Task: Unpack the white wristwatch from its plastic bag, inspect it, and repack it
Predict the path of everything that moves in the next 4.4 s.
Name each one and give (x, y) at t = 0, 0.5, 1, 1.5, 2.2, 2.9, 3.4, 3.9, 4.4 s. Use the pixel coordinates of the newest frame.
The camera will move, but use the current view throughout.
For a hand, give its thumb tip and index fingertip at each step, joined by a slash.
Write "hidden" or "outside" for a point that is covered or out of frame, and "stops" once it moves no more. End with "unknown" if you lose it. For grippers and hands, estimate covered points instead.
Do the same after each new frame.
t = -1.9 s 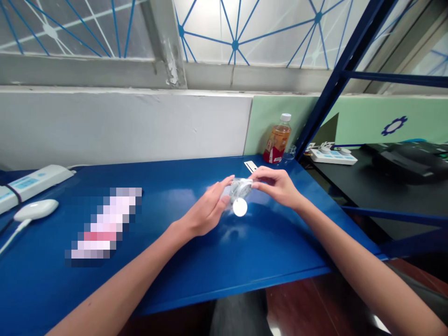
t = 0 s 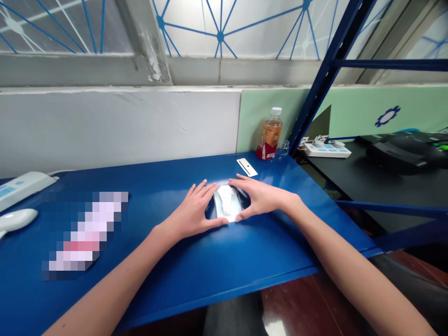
clear plastic bag with card and round tag: (228, 203) (224, 201) (223, 199) (223, 199) (223, 188) (226, 198) stops
left hand: (227, 221)/(220, 186) (216, 207)/(218, 183) (221, 215)/(218, 188) (222, 212)/(218, 187) (216, 195)/(223, 182) (223, 212)/(219, 183) (221, 214)/(216, 188) stops
right hand: (238, 222)/(226, 184) (238, 199)/(237, 193) (241, 211)/(232, 187) (241, 210)/(234, 189) (236, 190)/(226, 185) (236, 186)/(235, 187) (239, 214)/(234, 189) (240, 213)/(234, 187) (243, 216)/(232, 188)

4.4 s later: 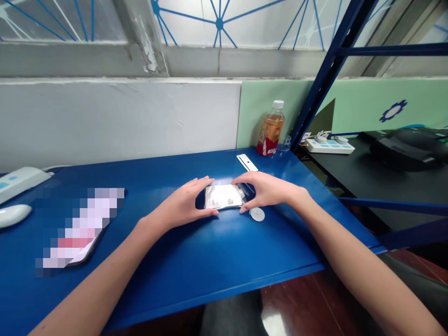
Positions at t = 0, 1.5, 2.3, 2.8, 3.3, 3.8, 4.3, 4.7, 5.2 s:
white wristwatch: hidden hidden hidden hidden hidden (245, 190) (255, 185) (257, 174) (248, 158)
left hand: (218, 214)/(215, 181) (226, 207)/(225, 186) (224, 207)/(221, 186) (226, 204)/(223, 189) (227, 205)/(224, 188) (225, 205)/(220, 186) (226, 206)/(220, 188) (227, 207)/(221, 187) (227, 209)/(221, 187)
right hand: (242, 213)/(231, 185) (235, 192)/(228, 192) (242, 193)/(238, 193) (242, 196)/(235, 193) (237, 203)/(233, 196) (250, 198)/(244, 187) (252, 194)/(248, 188) (248, 176)/(253, 181) (240, 140)/(236, 143)

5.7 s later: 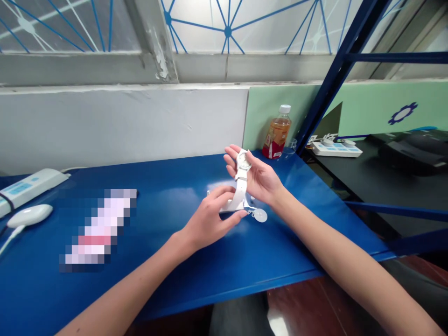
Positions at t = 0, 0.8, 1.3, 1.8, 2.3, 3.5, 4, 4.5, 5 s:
white wristwatch: (244, 161) (235, 170) (235, 171) (235, 170) (240, 163) (234, 176) (235, 180) (239, 181) (238, 183)
left hand: (246, 212)/(244, 202) (241, 196)/(254, 206) (240, 198)/(254, 208) (241, 198)/(254, 208) (242, 197)/(254, 208) (245, 199)/(251, 197) (243, 197)/(251, 202) stops
right hand: (246, 153)/(234, 147) (239, 159)/(217, 169) (237, 162)/(216, 169) (236, 164)/(215, 174) (247, 153)/(224, 159) (235, 172)/(222, 159) (234, 177)/(220, 165) (249, 149)/(221, 166) (251, 147)/(218, 167)

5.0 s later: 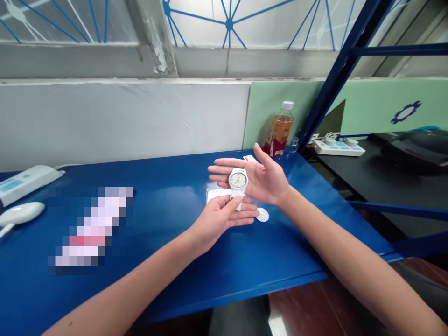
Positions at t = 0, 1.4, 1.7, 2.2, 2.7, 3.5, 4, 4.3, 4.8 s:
clear plastic bag with card and round tag: (218, 193) (218, 193) (218, 193) (233, 193) (233, 192) (237, 193) (235, 194) stops
white wristwatch: (238, 180) (232, 177) (238, 188) (250, 185) (245, 189) hidden hidden hidden hidden
left hand: (245, 196)/(251, 201) (224, 189)/(227, 179) (234, 200)/(234, 179) (232, 202)/(228, 181) (232, 203)/(228, 185) stops
right hand: (253, 143)/(217, 164) (245, 172)/(235, 170) (246, 181)/(242, 181) (259, 177)/(254, 178) (254, 181)/(251, 185) (259, 182)/(246, 180) (244, 194)/(237, 190) (243, 201)/(236, 193) (243, 200)/(235, 197)

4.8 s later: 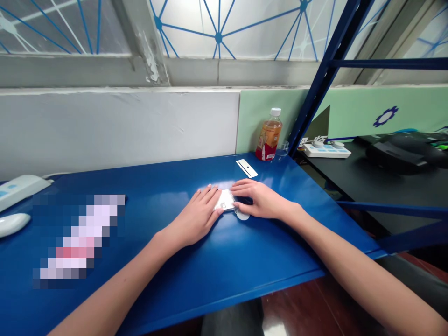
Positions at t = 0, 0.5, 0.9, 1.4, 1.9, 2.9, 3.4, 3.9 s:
clear plastic bag with card and round tag: (225, 200) (224, 200) (226, 198) (229, 197) (232, 192) (234, 205) (232, 206) (229, 207)
white wristwatch: hidden hidden hidden hidden (234, 185) (234, 197) (231, 198) (229, 200)
left hand: (223, 209)/(223, 192) (224, 210)/(224, 192) (223, 210)/(221, 191) (223, 206)/(227, 188) (220, 193)/(222, 192) (209, 195)/(214, 198) (208, 202)/(216, 200) (226, 225)/(219, 188)
right hand: (235, 205)/(228, 202) (233, 210)/(231, 210) (238, 191)/(231, 194) (240, 193)/(229, 190) (241, 181)/(236, 180) (238, 209)/(230, 188) (237, 215)/(227, 189) (242, 229)/(229, 185)

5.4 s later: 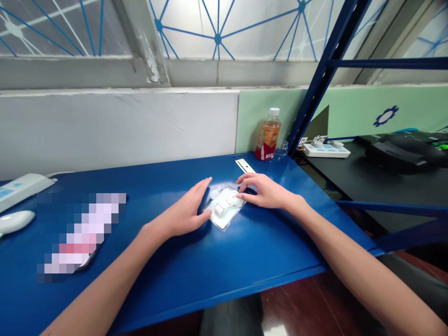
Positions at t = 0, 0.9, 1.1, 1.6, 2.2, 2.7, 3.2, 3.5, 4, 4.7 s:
clear plastic bag with card and round tag: (225, 206) (225, 203) (224, 203) (225, 203) (226, 203) (225, 190) (225, 200) stops
left hand: (211, 208)/(212, 180) (219, 218)/(216, 193) (219, 220)/(216, 193) (219, 220)/(216, 193) (218, 218)/(216, 192) (214, 195)/(220, 194) (221, 207)/(220, 191) (221, 212)/(220, 188) (225, 210)/(224, 189) (225, 210)/(221, 190)
right hand: (238, 197)/(238, 195) (245, 214)/(235, 187) (245, 214)/(235, 188) (245, 214)/(234, 188) (246, 222)/(232, 188) (239, 196)/(231, 187) (237, 191)/(234, 187) (236, 193)/(231, 183) (235, 198)/(225, 179) (237, 195)/(224, 187)

